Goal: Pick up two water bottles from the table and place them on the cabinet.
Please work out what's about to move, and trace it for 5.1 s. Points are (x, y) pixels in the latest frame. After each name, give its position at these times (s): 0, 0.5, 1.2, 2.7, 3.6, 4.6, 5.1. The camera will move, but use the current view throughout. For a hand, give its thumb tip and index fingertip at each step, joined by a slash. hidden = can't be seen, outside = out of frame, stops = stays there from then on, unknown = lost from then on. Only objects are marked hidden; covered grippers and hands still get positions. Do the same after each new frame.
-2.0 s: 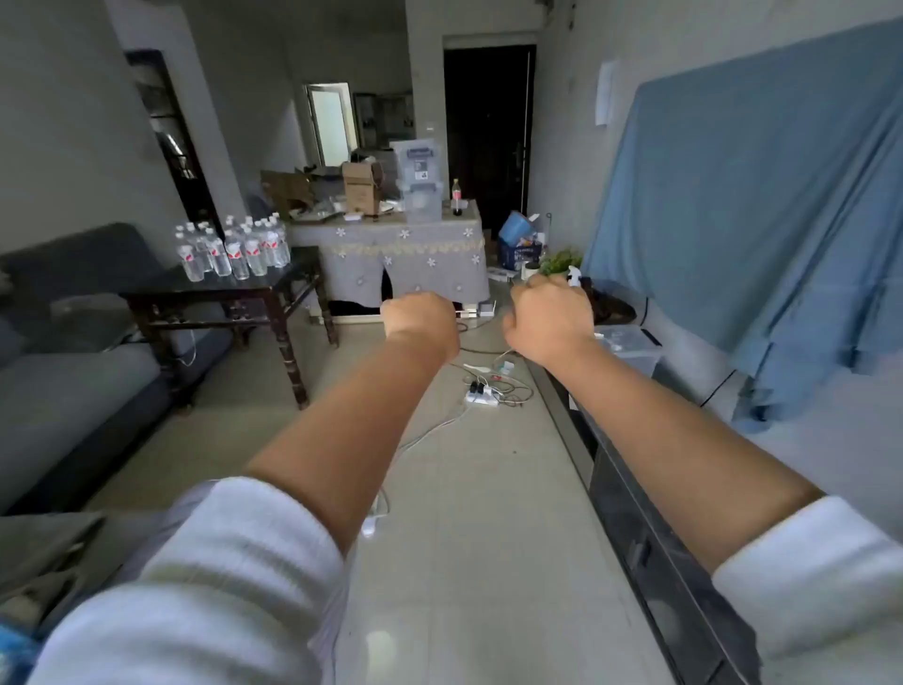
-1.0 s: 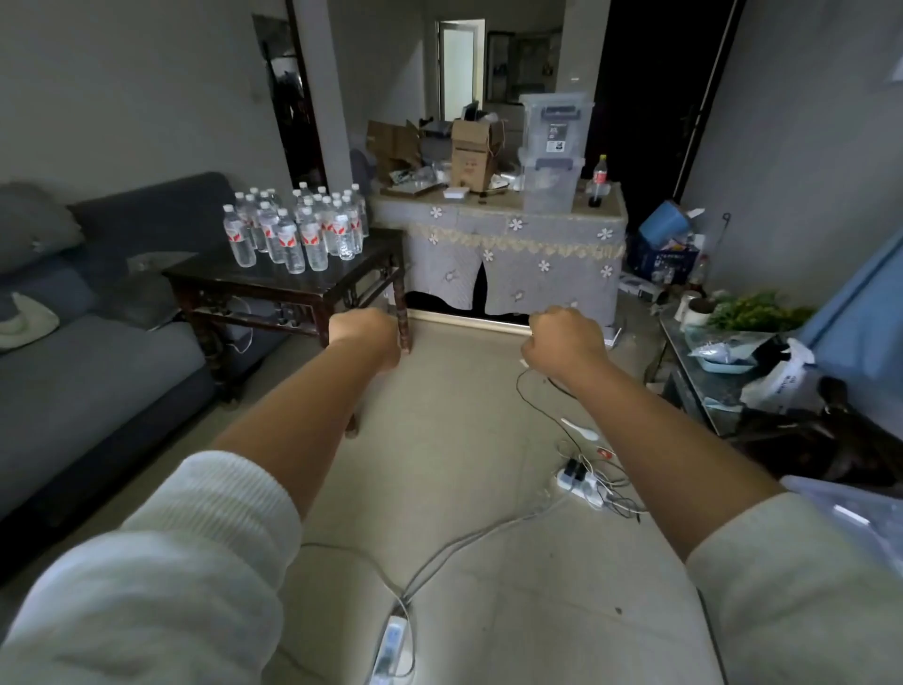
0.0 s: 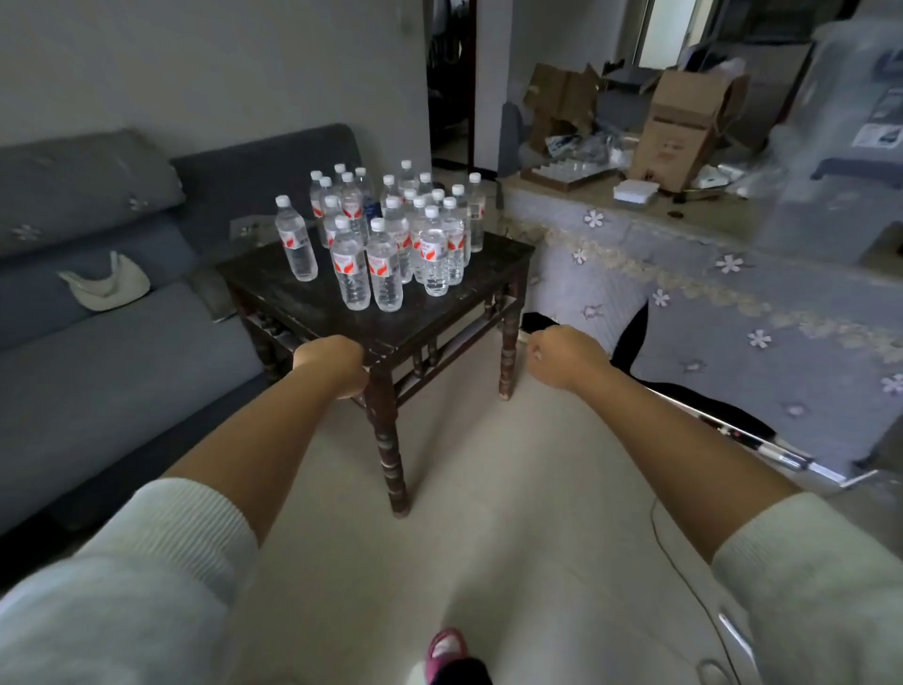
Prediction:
clear water bottle with red label: (384, 270) (384, 270) (385, 271) (677, 405) hidden hidden hidden
clear water bottle with red label: (433, 256) (433, 256) (431, 256) (728, 533) hidden hidden hidden
left hand: (360, 368)/(358, 357) (369, 265)/(366, 267) (387, 229)/(372, 217) (709, 383)/(708, 367) unknown
right hand: (535, 362)/(536, 357) (465, 254)/(466, 262) (419, 222)/(421, 211) (736, 456)/(767, 465) unknown

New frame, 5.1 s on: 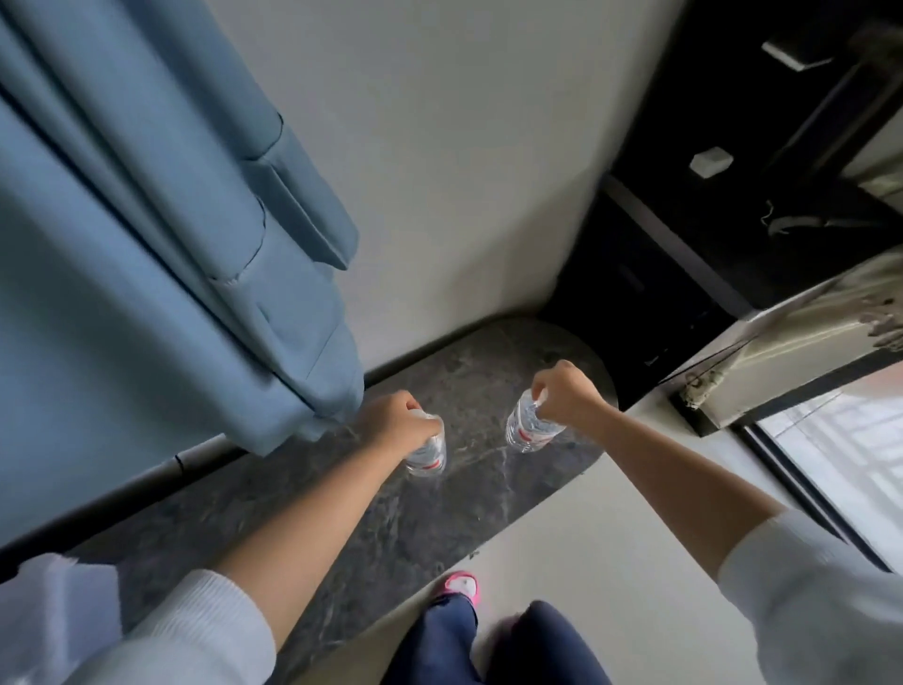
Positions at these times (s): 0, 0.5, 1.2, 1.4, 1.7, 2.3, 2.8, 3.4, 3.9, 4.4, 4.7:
clear water bottle with red label: (425, 446) (498, 342) (488, 313) (489, 309) (488, 311) (489, 306) (492, 300) (489, 310) hidden hidden hidden
clear water bottle with red label: (533, 422) (550, 329) (507, 306) (507, 305) (507, 302) (506, 300) (505, 304) (512, 308) hidden hidden hidden
left hand: (433, 420)/(423, 418) (493, 333)/(488, 335) (484, 299)/(478, 301) (483, 297)/(483, 296) (485, 297)/(482, 300) (490, 295)/(489, 294) (501, 278)/(488, 298) (457, 320)/(453, 319) (330, 528)/(317, 526) unknown
right hand: (544, 403)/(533, 398) (554, 317)/(541, 319) (512, 300)/(496, 294) (516, 300)/(497, 292) (516, 295)/(496, 288) (513, 294)/(496, 287) (508, 295)/(498, 290) (504, 294)/(492, 285) (384, 426)/(366, 432) unknown

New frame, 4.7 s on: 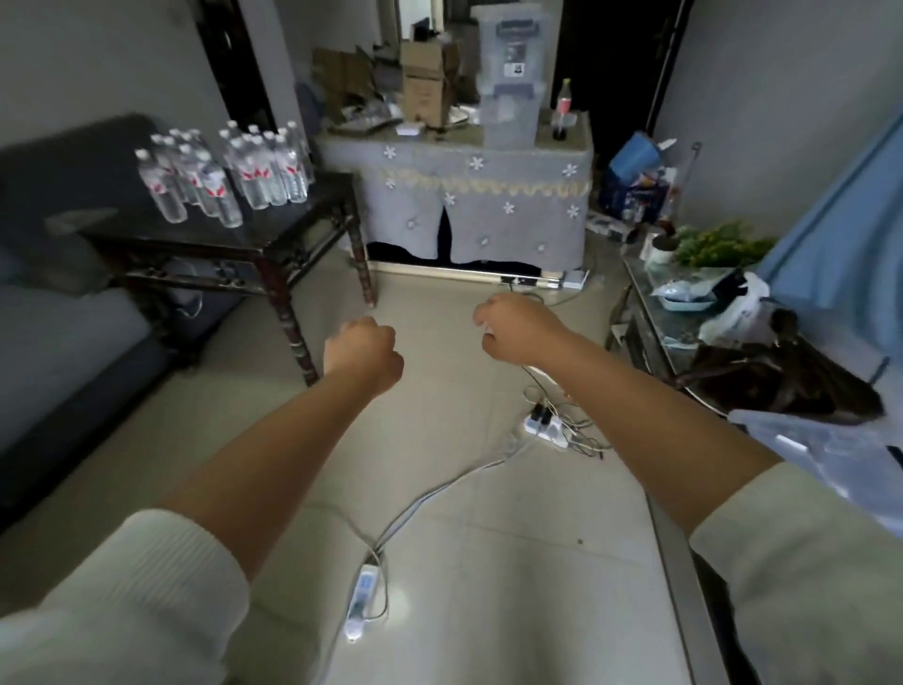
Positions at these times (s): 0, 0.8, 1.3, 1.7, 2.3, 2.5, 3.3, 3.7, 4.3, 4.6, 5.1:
clear water bottle with red label: (161, 188) (161, 188) (161, 188) (161, 188) (161, 188) (161, 188) (162, 194) (206, 190) (310, 187) (349, 214) (413, 271)
clear water bottle with red label: (219, 191) (219, 191) (219, 191) (219, 191) (219, 191) (215, 192) (215, 191) (250, 183) (341, 205) (363, 247) (407, 333)
left hand: (383, 350)/(381, 343) (256, 225)/(249, 228) (206, 183)/(203, 189) (194, 176)/(191, 182) (148, 172)/(143, 176) (138, 163)/(128, 158) (160, 171)/(157, 170) (204, 160)/(202, 155) (308, 163)/(313, 163) (345, 188)/(353, 190) (411, 248)/(411, 245)
right hand: (492, 334)/(477, 320) (341, 203)/(334, 202) (273, 168)/(269, 167) (256, 161)/(253, 160) (192, 161)/(189, 151) (193, 169)/(199, 171) (203, 169)/(202, 168) (238, 158)/(238, 157) (328, 176)/(335, 175) (352, 210)/(364, 211) (401, 288)/(417, 292)

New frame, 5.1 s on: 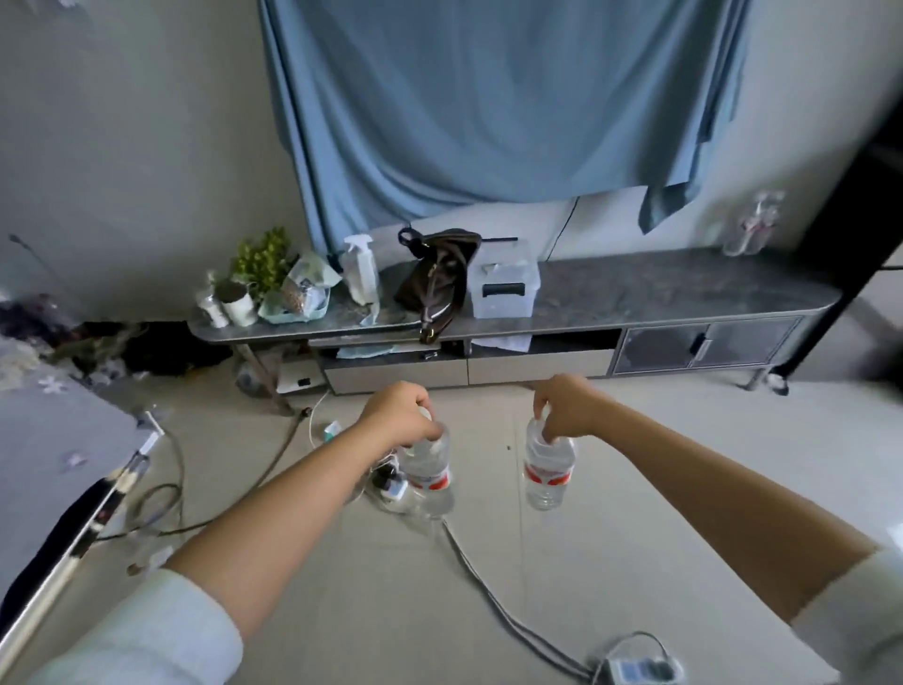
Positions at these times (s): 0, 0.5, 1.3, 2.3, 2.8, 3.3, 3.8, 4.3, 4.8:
clear water bottle with red label: (426, 465) (577, 316) (712, 194) (789, 185) (800, 189) (790, 201) (784, 204) stops
clear water bottle with red label: (547, 463) (676, 329) (816, 229) (872, 202) (842, 197) (819, 202) (802, 203) (801, 196) (799, 193)
left hand: (435, 429)/(436, 424) (591, 286)/(590, 282) (726, 177)/(728, 173) (791, 180)/(784, 180) (786, 198)/(789, 191) (780, 211)/(774, 213) (775, 217)/(772, 214) (777, 216)/(767, 215) (772, 216)/(762, 215)
right hand: (538, 432)/(530, 416) (674, 296)/(675, 293) (823, 207)/(816, 209) (878, 198)/(872, 202) (842, 200)/(837, 205) (811, 211)/(804, 215) (798, 218)/(788, 219) (796, 212)/(790, 214) (792, 210)/(786, 213)

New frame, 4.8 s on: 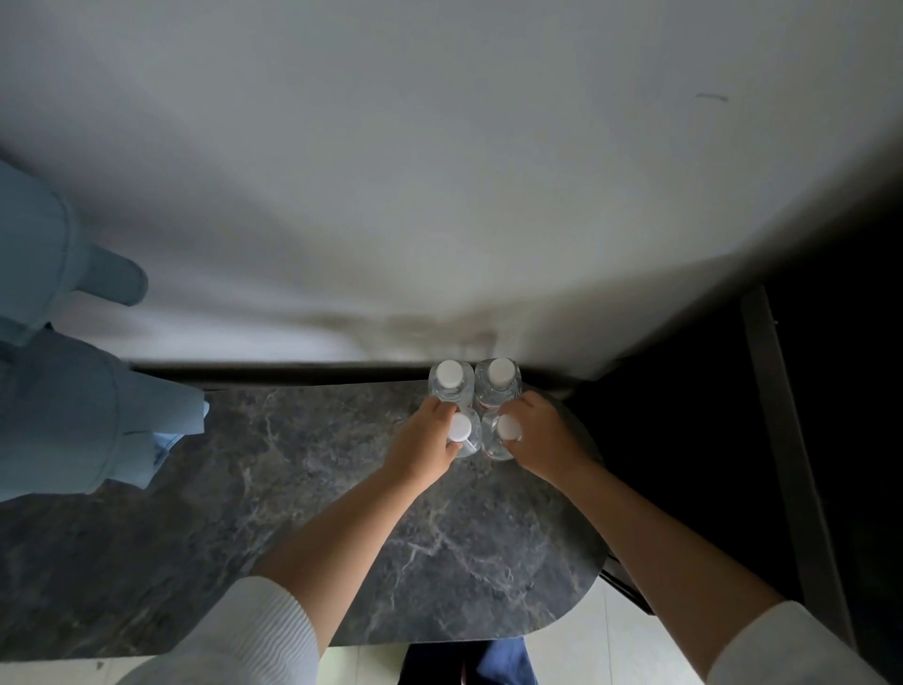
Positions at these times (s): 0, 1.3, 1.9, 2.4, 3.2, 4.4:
clear water bottle with red label: (463, 432) (475, 410) stops
clear water bottle with red label: (501, 434) (526, 408) stops
left hand: (458, 434)/(454, 406) outside unknown
right hand: (509, 431)/(505, 419) outside unknown

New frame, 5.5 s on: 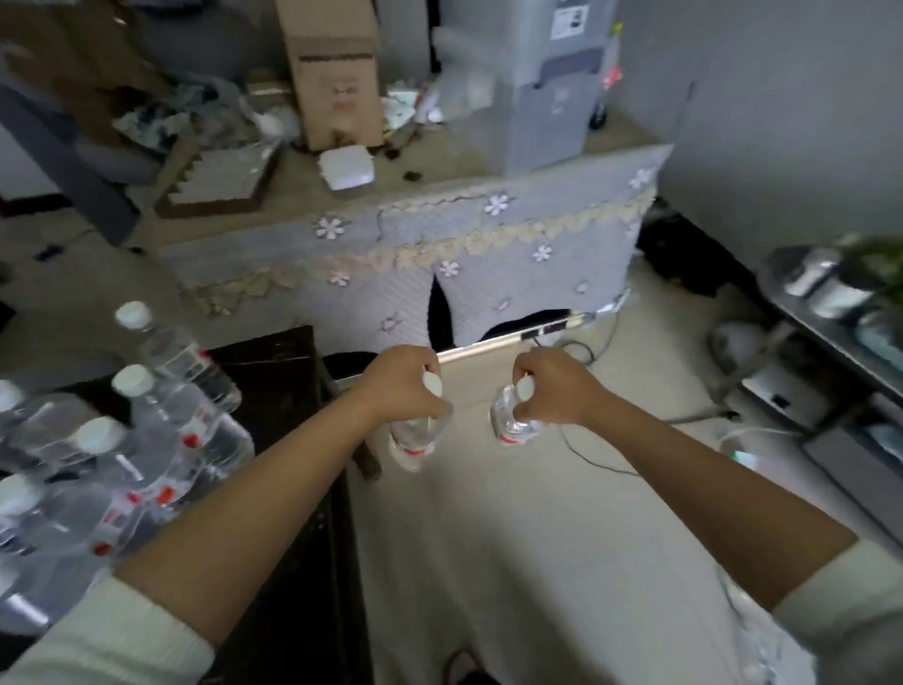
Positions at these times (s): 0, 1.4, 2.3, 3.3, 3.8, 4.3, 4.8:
clear water bottle with red label: (418, 428) outside hidden hidden hidden hidden hidden

